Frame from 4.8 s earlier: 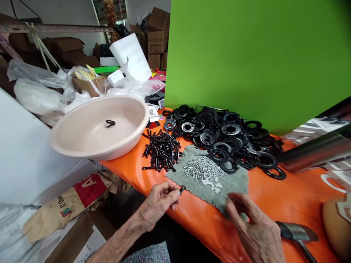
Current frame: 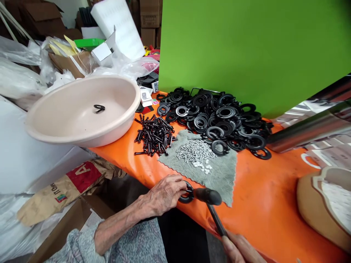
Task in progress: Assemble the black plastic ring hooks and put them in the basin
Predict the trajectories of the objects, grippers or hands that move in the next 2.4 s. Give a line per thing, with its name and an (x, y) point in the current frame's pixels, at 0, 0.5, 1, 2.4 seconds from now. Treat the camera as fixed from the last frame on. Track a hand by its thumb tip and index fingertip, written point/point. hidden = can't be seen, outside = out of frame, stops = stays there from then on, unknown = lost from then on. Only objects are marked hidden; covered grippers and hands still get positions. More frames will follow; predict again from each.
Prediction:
black plastic ring: (185, 193) (186, 193) (185, 192) (180, 185)
black plastic eyelet pin: (186, 192) (186, 191) (187, 190) (180, 181)
left hand: (184, 190)/(185, 197) (184, 190)/(186, 197) (183, 191)/(187, 195) (177, 182)/(177, 187)

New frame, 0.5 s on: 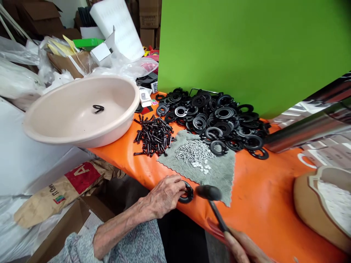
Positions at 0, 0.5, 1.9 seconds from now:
black plastic ring: (185, 193) (185, 192) (180, 186)
black plastic eyelet pin: (185, 191) (186, 190) (180, 181)
left hand: (184, 190)/(185, 197) (182, 191)/(187, 195) (177, 182)/(176, 187)

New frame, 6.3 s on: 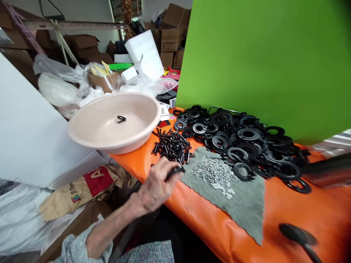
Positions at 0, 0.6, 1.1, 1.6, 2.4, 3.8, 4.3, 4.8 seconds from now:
black plastic ring: (175, 173) (120, 131) stops
black plastic ring: (243, 172) (243, 172) (243, 172) (243, 172) (243, 172) (251, 174) (213, 210) (206, 214)
black plastic eyelet pin: hidden (157, 165) (174, 185) (195, 203) (199, 210) hidden hidden (243, 234)
left hand: (179, 172)/(181, 169) (153, 161)/(155, 162) (173, 184)/(170, 190) (197, 203)/(192, 211) (199, 212)/(197, 215) (249, 183)/(252, 171) (213, 218)/(216, 201) (210, 231)/(212, 210)

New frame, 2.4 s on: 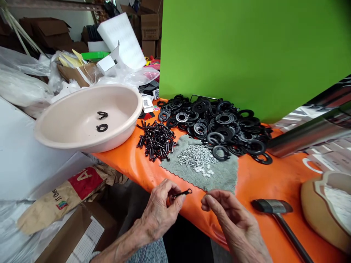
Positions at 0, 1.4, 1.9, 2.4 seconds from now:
black plastic ring: (221, 153) (227, 154) (195, 192) (189, 196)
black plastic eyelet pin: (183, 194) hidden hidden (220, 207)
left hand: (182, 196)/(180, 199) (225, 163)/(228, 151) (195, 198)/(198, 183) (193, 210)/(194, 192)

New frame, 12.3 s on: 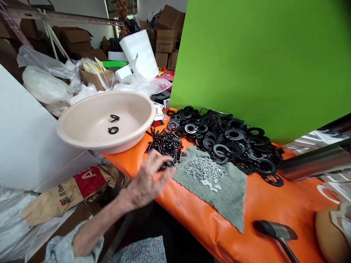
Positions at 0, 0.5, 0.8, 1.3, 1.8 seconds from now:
black plastic ring: (166, 166) (114, 125) (112, 135) stops
left hand: (174, 170)/(175, 164) (128, 124)/(127, 124) (166, 170)/(166, 169) (165, 169)/(165, 168) (158, 173)/(161, 170)

